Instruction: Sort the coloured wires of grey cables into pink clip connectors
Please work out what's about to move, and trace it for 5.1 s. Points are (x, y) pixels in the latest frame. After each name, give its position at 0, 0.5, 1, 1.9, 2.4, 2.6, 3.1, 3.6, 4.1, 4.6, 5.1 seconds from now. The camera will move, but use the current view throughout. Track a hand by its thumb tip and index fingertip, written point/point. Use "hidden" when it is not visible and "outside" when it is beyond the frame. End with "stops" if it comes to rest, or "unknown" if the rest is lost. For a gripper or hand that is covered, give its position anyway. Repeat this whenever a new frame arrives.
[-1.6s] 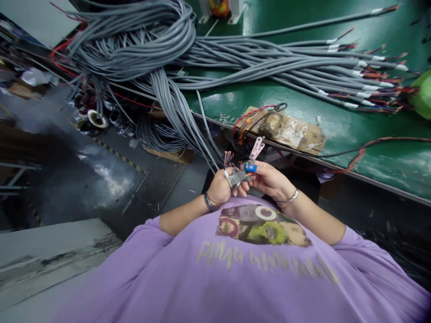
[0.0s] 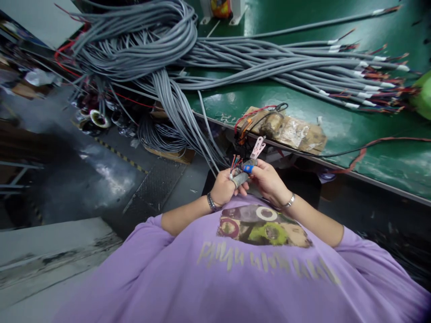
grey cable with coloured wire ends: (236, 170) (235, 170) (233, 168) (242, 163) (238, 165) (238, 163) (241, 164) (239, 169) (238, 169) (236, 169) (241, 163)
left hand: (250, 174)/(244, 180) (248, 173)/(244, 181) (243, 170)/(239, 178) (252, 166)/(250, 172) (250, 167)/(247, 175) (251, 164)/(247, 173) (253, 166)/(248, 174) (251, 171)/(246, 180) (249, 172)/(245, 182) (247, 170)/(245, 179) (253, 164)/(249, 173)
right hand: (243, 165)/(250, 170) (244, 167)/(246, 169) (266, 150)/(261, 160) (271, 134)/(252, 148) (264, 142)/(254, 150) (268, 142)/(261, 154) (273, 135)/(254, 146) (254, 171)/(252, 169) (254, 164)/(257, 168) (266, 150)/(262, 160) (269, 141)/(250, 151)

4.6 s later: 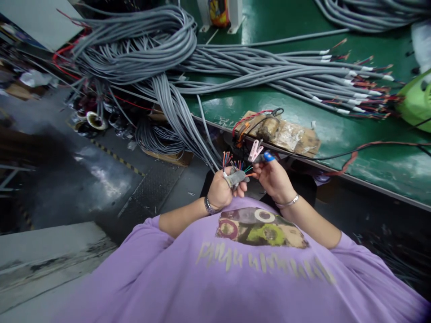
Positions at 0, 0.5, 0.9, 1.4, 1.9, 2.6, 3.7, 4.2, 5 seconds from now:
grey cable with coloured wire ends: (234, 170) (239, 165) stops
left hand: (245, 171)/(243, 181) (251, 166)/(247, 175) (252, 166)/(247, 175) (251, 167)/(246, 176) (247, 166)/(245, 174) (248, 167)/(245, 175) (250, 166)/(245, 171) stops
right hand: (264, 152)/(259, 162) (266, 144)/(248, 154) (270, 143)/(251, 156) (271, 139)/(251, 149) (266, 140)/(253, 150) (270, 138)/(252, 151) (260, 142)/(254, 148) stops

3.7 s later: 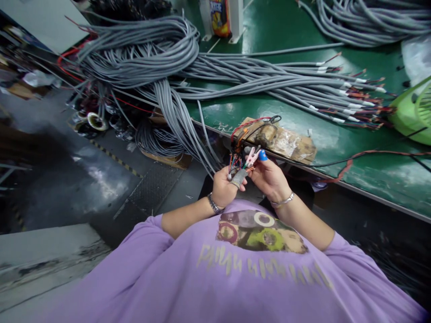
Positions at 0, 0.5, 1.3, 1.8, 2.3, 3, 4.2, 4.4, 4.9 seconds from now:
right hand: (258, 148)/(252, 154) (258, 148)/(251, 156) (259, 148)/(251, 155) (260, 149)/(251, 156) (242, 173)/(244, 173) (254, 165)/(251, 168) (264, 146)/(248, 158) (263, 145)/(249, 157) (266, 147)/(248, 156)

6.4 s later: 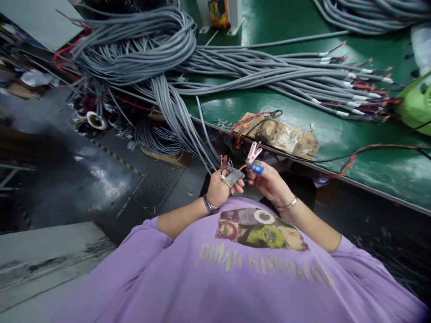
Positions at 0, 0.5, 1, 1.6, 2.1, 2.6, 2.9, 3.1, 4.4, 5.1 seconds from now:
grey cable with coloured wire ends: (230, 171) (231, 172) (236, 167) (238, 167) (233, 168) (237, 170) (237, 172) (233, 174) hidden hidden
left hand: (239, 172)/(239, 179) (240, 172)/(239, 180) (248, 169)/(246, 176) (249, 168)/(247, 175) (246, 169)/(242, 174) (244, 173)/(243, 173) (244, 175)/(244, 175) (242, 176)/(240, 177) (244, 187)/(250, 171) (256, 189)/(249, 186)
right hand: (252, 167)/(252, 170) (242, 172)/(246, 172) (263, 146)/(251, 157) (269, 139)/(248, 152) (262, 142)/(250, 151) (263, 138)/(250, 149) (265, 139)/(250, 150) (272, 141)/(252, 152) (247, 180)/(252, 179) (248, 179)/(252, 177)

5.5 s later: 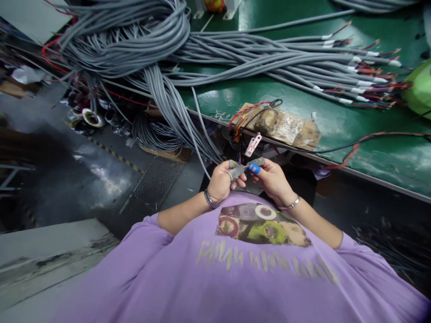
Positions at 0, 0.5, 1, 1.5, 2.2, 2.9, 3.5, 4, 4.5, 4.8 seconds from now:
grey cable with coloured wire ends: (240, 166) (242, 170) (244, 169) (240, 167) (248, 182) (247, 182) (245, 167) (245, 166) (243, 169) (244, 164)
left hand: (247, 168)/(240, 172) (251, 175)/(241, 177) (250, 172)/(243, 175) (244, 167)/(239, 172) (250, 186)/(245, 187) (252, 187)/(244, 189) (244, 168)/(240, 171) (245, 167)/(239, 168) (244, 171)/(238, 174) (245, 163)/(239, 168)
right hand: (250, 165)/(252, 167) (259, 159)/(256, 163) (247, 168)/(250, 170) (247, 176)/(251, 175) (247, 173)/(250, 171) (243, 175)/(248, 174) (255, 142)/(249, 151) (264, 129)/(252, 146) (272, 129)/(246, 148) (263, 131)/(246, 146)

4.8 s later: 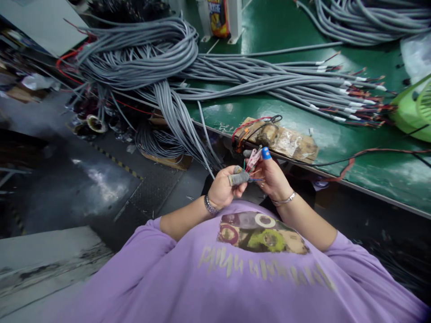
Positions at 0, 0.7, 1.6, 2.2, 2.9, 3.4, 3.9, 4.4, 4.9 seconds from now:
right hand: (265, 145)/(249, 157) (264, 144)/(250, 152) (261, 149)/(254, 161) (266, 146)/(252, 157) (267, 145)/(250, 157) (273, 144)/(249, 157) (268, 145)/(252, 157) (247, 173)/(248, 172) (244, 175)/(248, 174)

